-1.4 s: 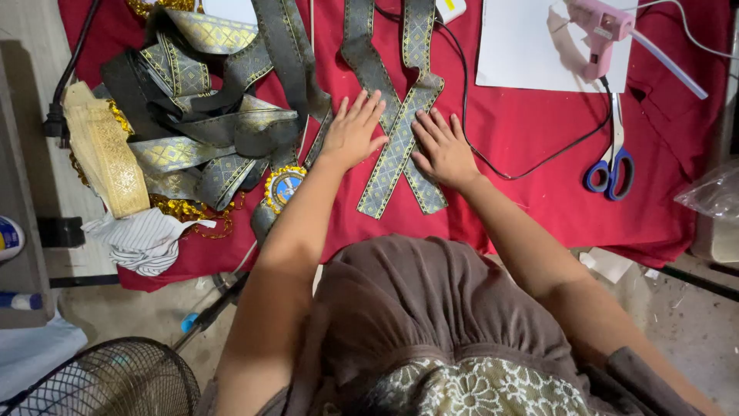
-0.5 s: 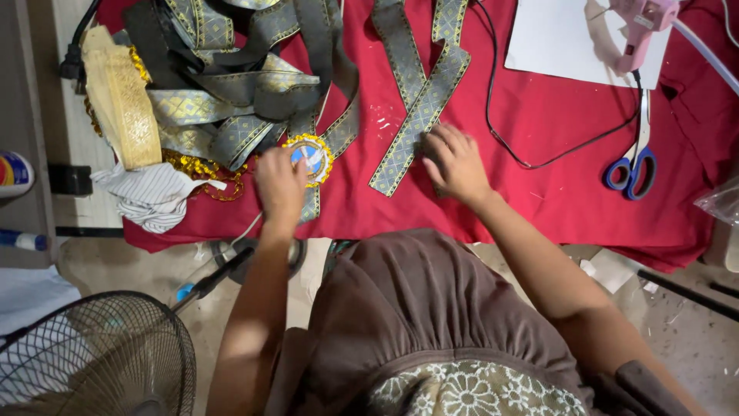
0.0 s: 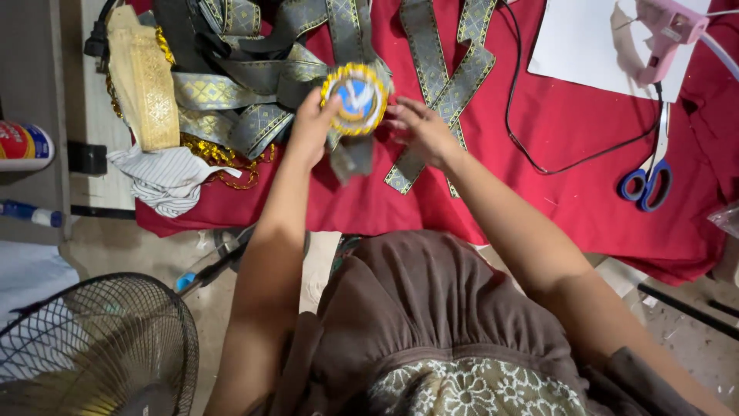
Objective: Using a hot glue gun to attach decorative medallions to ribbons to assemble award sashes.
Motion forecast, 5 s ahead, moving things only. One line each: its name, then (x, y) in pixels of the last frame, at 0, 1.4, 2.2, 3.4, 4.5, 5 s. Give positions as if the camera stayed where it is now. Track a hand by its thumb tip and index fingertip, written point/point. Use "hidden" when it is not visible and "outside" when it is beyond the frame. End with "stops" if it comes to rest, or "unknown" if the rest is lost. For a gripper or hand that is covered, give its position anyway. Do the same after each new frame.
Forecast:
gold-edged medallion with attached grey ribbon sash: (354, 99) (425, 108) (418, 86) (427, 107) (435, 100) (430, 100)
crossed grey and gold patterned ribbon: (443, 104) (450, 139) (450, 127) (451, 140) (433, 129) (433, 129)
left hand: (338, 98)/(341, 91) (409, 110)/(412, 101) (399, 89)/(403, 74) (409, 103)/(409, 98) (410, 144)/(404, 103) (397, 156)/(402, 138)
right hand: (399, 109)/(396, 99) (477, 175)/(475, 175) (477, 153)/(473, 153) (468, 179)/(472, 177) (447, 151)/(438, 123) (439, 153)/(441, 123)

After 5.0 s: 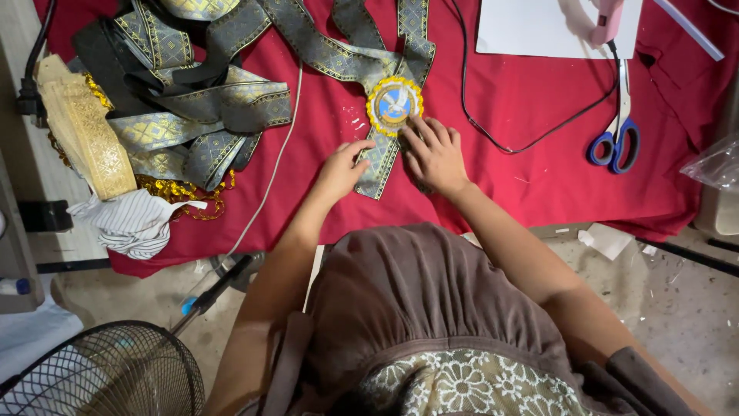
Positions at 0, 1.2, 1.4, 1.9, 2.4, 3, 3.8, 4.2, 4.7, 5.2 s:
left hand: (369, 163)/(372, 144) (361, 169)/(362, 148) (353, 150)/(357, 131) (367, 120)/(374, 114) (362, 154)/(366, 147) (377, 175)/(367, 145) (385, 159)/(388, 134) (372, 148)/(387, 137) (384, 146)/(387, 133) (400, 134)/(410, 80)
right hand: (410, 155)/(406, 126) (410, 154)/(404, 132) (410, 155)/(404, 133) (404, 156)/(411, 128) (406, 155)/(410, 131) (408, 156)/(409, 131) (407, 156)/(405, 129) (429, 153)/(415, 132) (430, 155)/(417, 134) (432, 159)/(419, 139)

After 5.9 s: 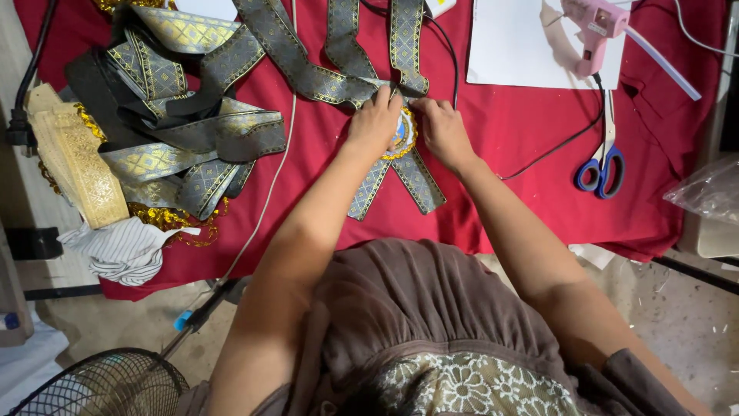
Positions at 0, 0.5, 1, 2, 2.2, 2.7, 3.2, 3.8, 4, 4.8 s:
gold-edged medallion with attached grey ribbon sash: (395, 132) (386, 136) (200, 196) (218, 182) stops
crossed grey and gold patterned ribbon: (398, 162) (398, 162) (398, 162) (398, 162) (398, 162) (404, 111) (397, 114) (387, 116) stops
left hand: (389, 144)/(395, 98) (382, 113)/(388, 106) (199, 161)/(207, 158) (392, 158)/(396, 122) (392, 159)/(397, 123) (393, 158)/(398, 122) (395, 156)/(398, 122) outside outside outside
right hand: (423, 115)/(416, 102) (421, 119)/(415, 103) (413, 125)/(415, 100) (416, 134)/(414, 111) (417, 135)/(415, 112) (419, 110)/(417, 83) (408, 124)/(409, 99) (409, 142)/(406, 123) (407, 140)/(405, 120) (400, 137)/(397, 119)

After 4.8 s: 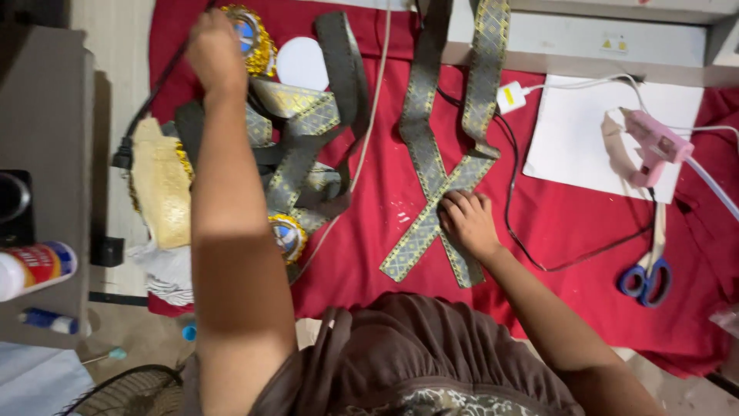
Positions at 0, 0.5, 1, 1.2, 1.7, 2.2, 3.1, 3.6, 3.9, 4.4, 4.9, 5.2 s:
gold-edged blue medallion: (240, 32) (347, 128) (452, 221) (448, 221) (443, 199) (442, 198) (440, 197) (439, 197) (440, 198) (441, 196) (442, 194) (475, 180)
left hand: (218, 21)/(217, 23) (311, 112)/(305, 105) (429, 211)/(424, 192) (423, 203)/(422, 192) (415, 194)/(414, 188) (415, 195)/(413, 180) (416, 193)/(413, 178) (417, 192)/(413, 177) (416, 194)/(413, 175) (408, 237)/(416, 226) (412, 234)/(421, 219) (417, 231)/(424, 212)
right hand: (442, 214)/(443, 198) (440, 212)/(446, 194) (465, 211)/(459, 215) (460, 205)/(456, 198) (462, 199)/(463, 187) (461, 201)/(464, 187) (459, 199)/(464, 188) (459, 198)/(464, 188) (459, 199)/(464, 188) (454, 195)/(466, 181) (461, 185)/(466, 185) (498, 173)/(501, 172)

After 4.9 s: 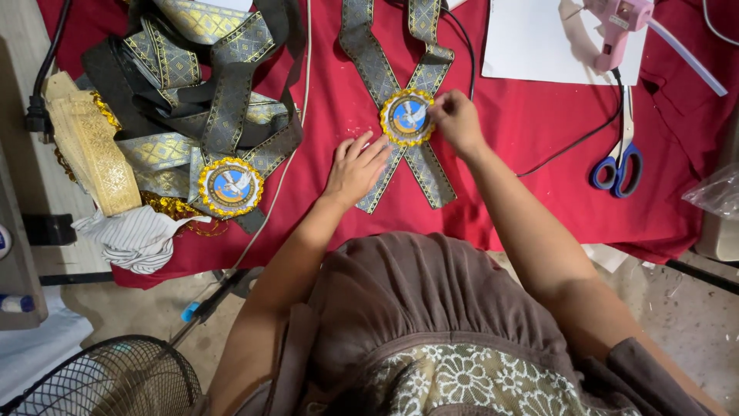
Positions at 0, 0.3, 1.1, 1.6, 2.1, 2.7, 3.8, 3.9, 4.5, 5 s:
gold-edged blue medallion: (409, 117) (443, 94) (444, 139) (441, 140) (485, 143) (527, 118) (520, 128) stops
pink hot glue gun: (621, 17) (621, 17) (621, 17) (621, 17) (621, 17) (621, 17) (605, 29) (603, 34) (654, 77) (586, 93)
left hand: (384, 166)/(390, 148) (388, 162)/(394, 141) (389, 147)/(391, 117) (390, 148)/(393, 120) (389, 145)/(393, 117) (391, 146)/(398, 115) (395, 151)/(403, 123) (394, 150)/(402, 121) (398, 147)/(398, 124) (406, 153)/(399, 138)
right hand: (431, 107)/(436, 106) (469, 86)/(473, 85) (427, 103)/(419, 86) (428, 103)/(421, 85) (484, 101)/(488, 96) (528, 82)/(531, 82) (605, 52)/(622, 49) (611, 61)/(623, 56) (631, 110)/(631, 94) (576, 122)/(576, 103)

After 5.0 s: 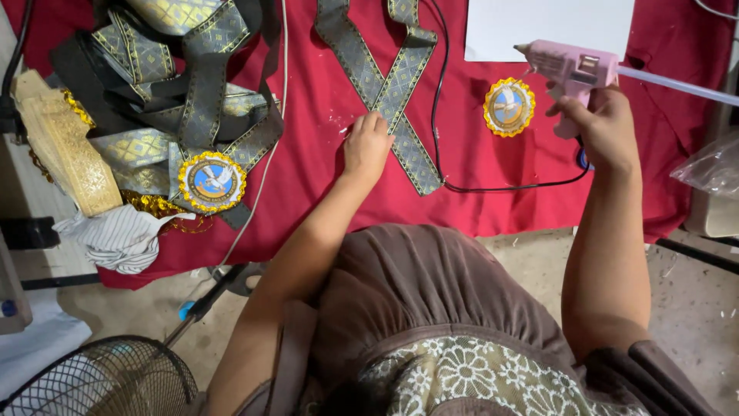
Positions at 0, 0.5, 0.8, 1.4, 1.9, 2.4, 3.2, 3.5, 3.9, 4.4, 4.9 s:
pink hot glue gun: (574, 69) (574, 71) (575, 69) (484, 68) (453, 19) (449, 19) (670, 9) (640, 52) (460, 112) (486, 103) (550, 63)
left hand: (392, 139)/(384, 124) (381, 136)/(384, 121) (383, 136)/(385, 120) (383, 134)/(385, 120) (385, 136)/(386, 126) (384, 140)/(386, 132) (391, 144)/(386, 123) (391, 138)/(383, 123) (388, 137)/(379, 126) (378, 133)/(376, 132) (386, 134)/(377, 127)
right hand: (564, 101)/(564, 81) (565, 102)/(560, 86) (564, 100)/(561, 83) (488, 89)/(484, 80) (454, 36)/(440, 29) (447, 38)/(439, 34) (657, 35)/(648, 12) (616, 81)/(618, 53) (463, 131)/(461, 121) (490, 121)/(485, 112) (553, 84)/(549, 72)

